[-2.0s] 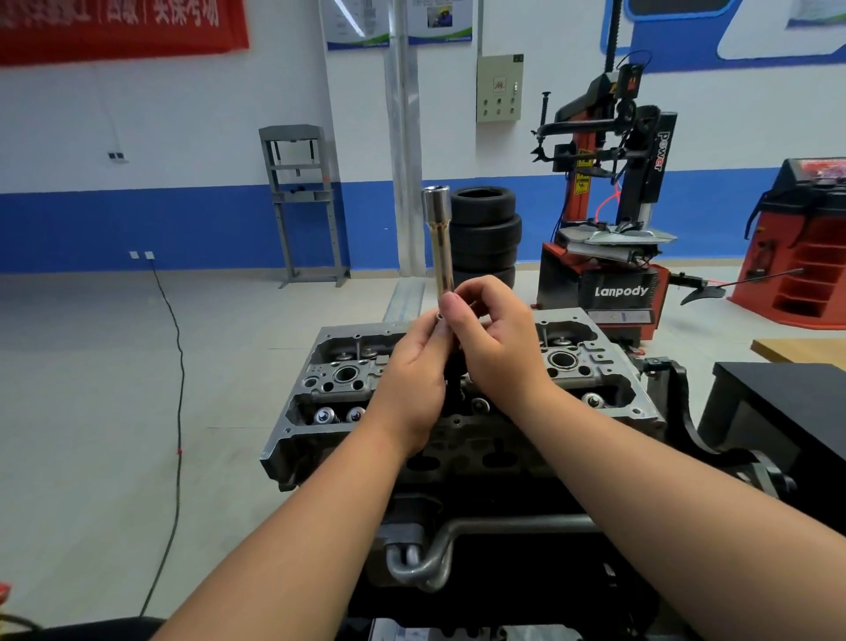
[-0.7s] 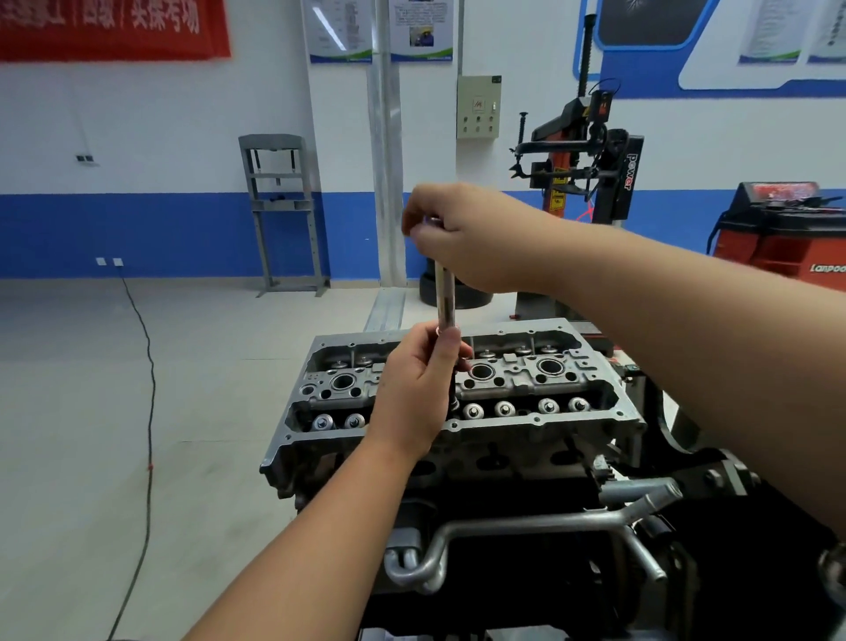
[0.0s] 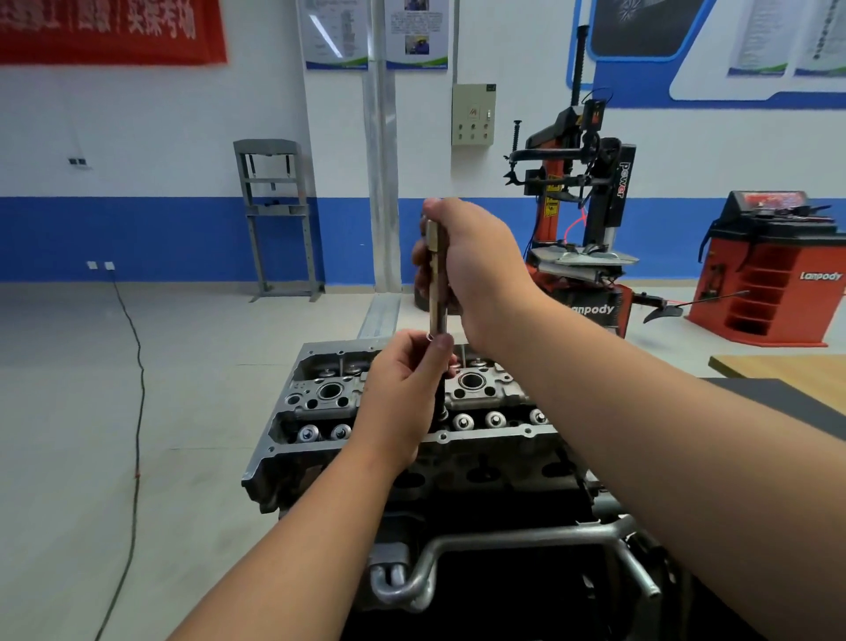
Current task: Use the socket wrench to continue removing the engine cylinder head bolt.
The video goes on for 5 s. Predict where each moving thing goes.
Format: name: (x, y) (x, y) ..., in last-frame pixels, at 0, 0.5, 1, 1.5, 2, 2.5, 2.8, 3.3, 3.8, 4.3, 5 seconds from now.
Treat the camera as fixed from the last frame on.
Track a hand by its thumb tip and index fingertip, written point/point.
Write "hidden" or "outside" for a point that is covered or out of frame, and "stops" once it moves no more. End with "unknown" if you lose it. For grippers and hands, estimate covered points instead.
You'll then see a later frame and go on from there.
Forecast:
chrome socket wrench extension with black bit: (438, 313) (435, 317) (440, 317) (441, 318) (436, 320) (438, 320) (438, 323) (439, 391) (440, 321) (440, 320) (440, 391)
left hand: (450, 333)/(458, 349) (438, 328)/(459, 352) (434, 327)/(465, 355) (435, 329)/(466, 348) (440, 332)/(465, 347) (439, 328)/(464, 350) (464, 333)/(458, 347) (449, 330)/(464, 351) (445, 327)/(467, 352) (442, 331)/(468, 351) (448, 326)/(460, 352)
right hand: (427, 208)/(420, 235) (406, 207)/(412, 251) (416, 209)/(423, 249) (416, 202)/(423, 255) (404, 201)/(420, 251) (408, 204)/(422, 249) (435, 208)/(425, 241) (426, 209)/(423, 251) (418, 209)/(431, 251) (414, 213)/(425, 255) (427, 205)/(421, 234)

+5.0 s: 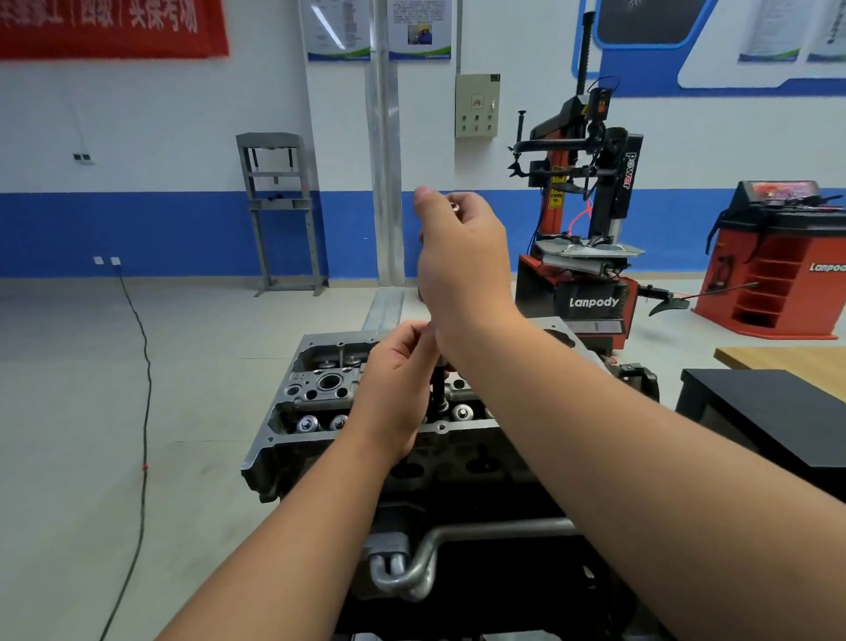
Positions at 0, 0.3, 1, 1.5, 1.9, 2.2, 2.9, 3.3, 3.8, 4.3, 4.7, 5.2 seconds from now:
chrome socket wrench extension with black bit: (438, 381) (442, 306) (437, 307) (439, 308) (425, 329) (437, 307) (431, 318) (431, 309) (438, 308) (442, 309) (443, 308) (427, 315)
left hand: (446, 315)/(459, 342) (435, 318)/(467, 342) (443, 318)/(465, 342) (436, 323)/(465, 343) (455, 331)/(451, 335) (440, 320)/(459, 338) (450, 320)/(454, 339) (434, 312)/(461, 340) (434, 311)/(459, 333) (440, 322)/(462, 342) (440, 328)/(461, 339) (466, 335)/(445, 334)
right hand: (424, 192)/(418, 222) (417, 185)/(427, 237) (412, 197)/(418, 244) (403, 195)/(423, 233) (414, 197)/(405, 237) (410, 200)/(420, 234) (419, 195)/(408, 232) (393, 203)/(408, 241) (404, 192)/(428, 233) (413, 198)/(438, 237) (417, 197)/(433, 239) (395, 188)/(395, 233)

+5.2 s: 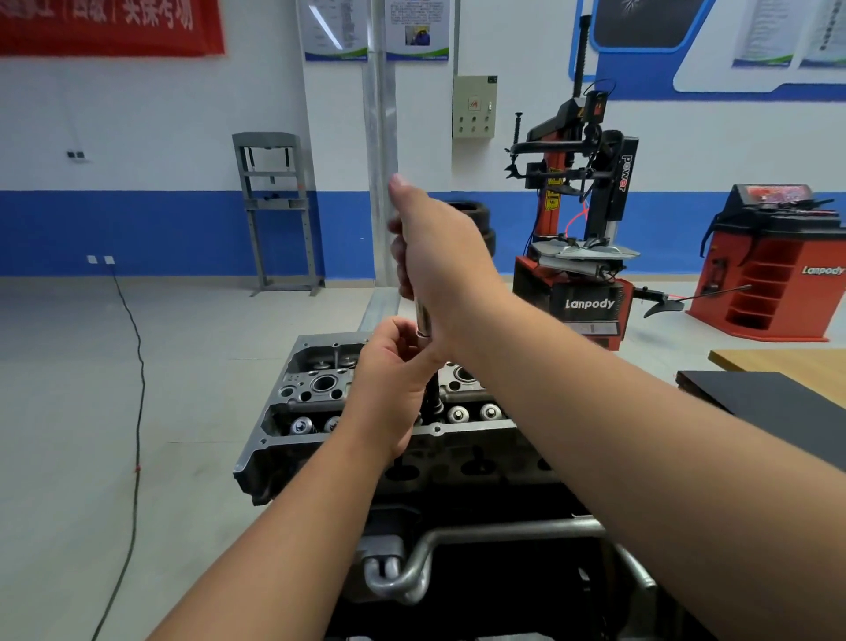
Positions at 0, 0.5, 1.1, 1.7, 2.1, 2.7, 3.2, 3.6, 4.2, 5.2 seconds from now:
chrome socket wrench extension with black bit: (423, 316) (431, 308) (427, 321) (421, 314) (427, 307) (420, 308) (437, 307) (432, 311) (417, 305) (361, 272)
left hand: (462, 337)/(441, 335) (454, 324)/(443, 336) (452, 319)/(450, 329) (451, 330)/(442, 329) (452, 325)/(445, 331) (458, 335)/(434, 337) (429, 323)/(455, 339) (442, 325)/(459, 336) (446, 330)/(453, 329) (392, 273)/(395, 285)
right hand: (391, 188)/(391, 233) (426, 200)/(411, 225) (427, 186)/(406, 240) (404, 190)/(391, 243) (429, 173)/(422, 226) (422, 182)/(404, 228) (416, 179)/(406, 234) (413, 167)/(411, 240) (431, 243)/(424, 278) (412, 409)/(426, 396)

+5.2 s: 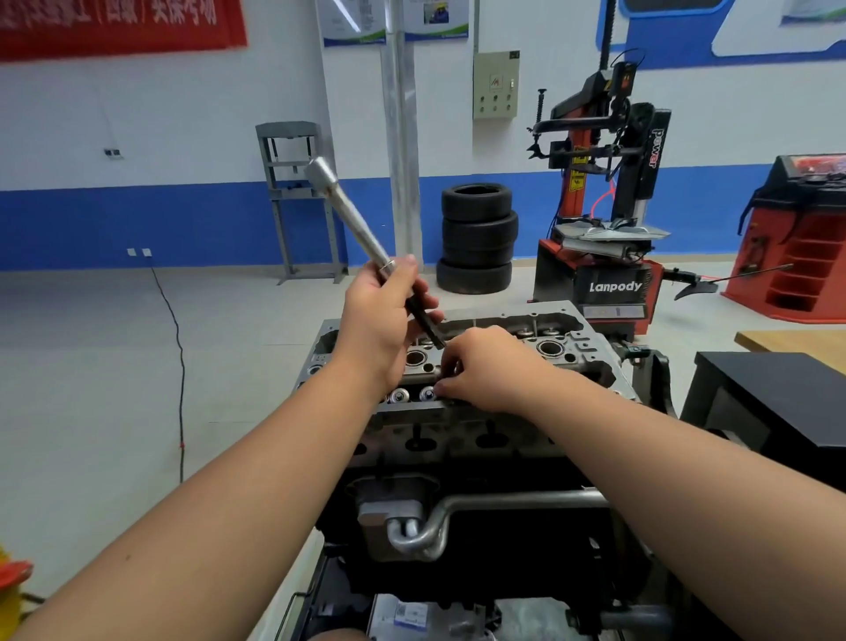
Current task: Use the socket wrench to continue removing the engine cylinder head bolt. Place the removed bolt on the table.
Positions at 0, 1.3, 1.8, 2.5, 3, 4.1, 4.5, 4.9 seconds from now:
chrome socket wrench extension with black bit: (379, 259) hidden hidden hidden hidden hidden (346, 281) (363, 293)

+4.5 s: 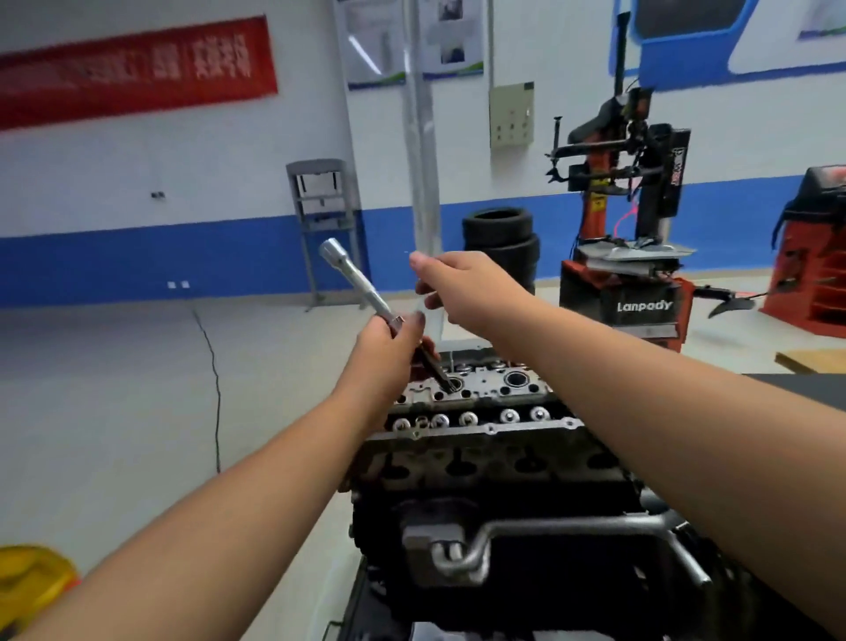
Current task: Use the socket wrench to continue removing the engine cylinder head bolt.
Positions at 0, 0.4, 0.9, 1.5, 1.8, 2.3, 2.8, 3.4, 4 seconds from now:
chrome socket wrench extension with black bit: (389, 315) (405, 326) (407, 332) (400, 334) (396, 342) (399, 339) stops
left hand: (413, 312)/(417, 328) (434, 347)/(419, 351) (426, 341)/(429, 359) (411, 346)/(422, 351) (422, 350)/(415, 355) (415, 353)/(421, 357) (411, 354)/(421, 357) (412, 349)/(422, 356) (411, 349)/(428, 343)
right hand: (407, 252)/(412, 285) (375, 229)/(367, 256) (383, 256)/(385, 276) (369, 258)/(371, 284) (363, 268)/(365, 289) (369, 259)/(365, 286) (374, 275)/(377, 287) (389, 318)/(381, 317) (394, 327)/(381, 329)

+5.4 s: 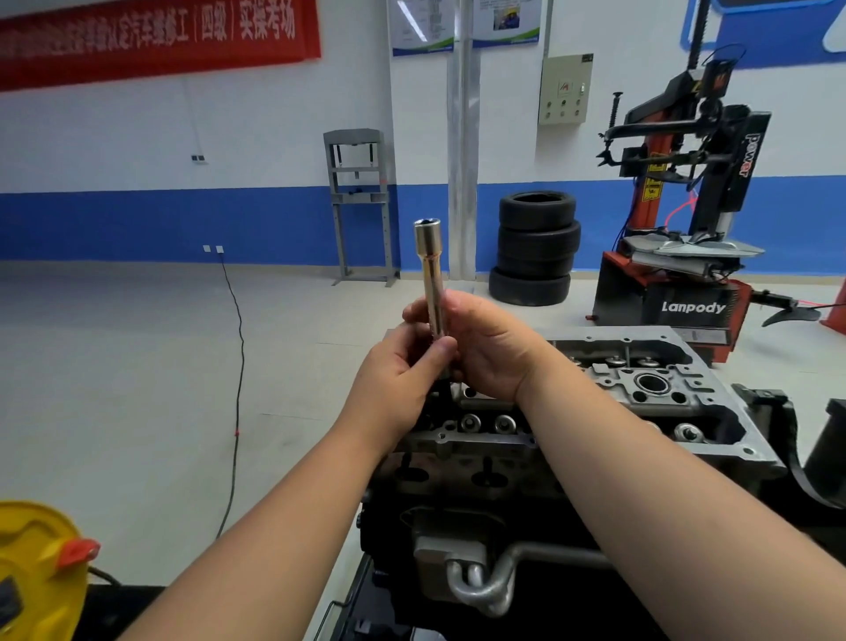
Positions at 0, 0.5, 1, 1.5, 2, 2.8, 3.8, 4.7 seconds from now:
chrome socket wrench extension with black bit: (438, 319) (442, 320) (431, 347) (428, 341) (438, 398) (442, 327) (440, 325) (431, 341)
left hand: (453, 334)/(460, 333) (456, 332)/(467, 339) (459, 349)/(450, 343) (457, 351)/(444, 347) (449, 360)/(441, 358) (452, 335)/(468, 341) (450, 337)/(466, 335) (455, 348)/(445, 352)
right hand: (428, 299)/(407, 319) (411, 219)/(418, 250) (407, 235)/(403, 259) (408, 231)/(402, 255) (396, 239)/(392, 258) (403, 221)/(435, 252) (396, 216)/(429, 251) (420, 219)/(411, 260)

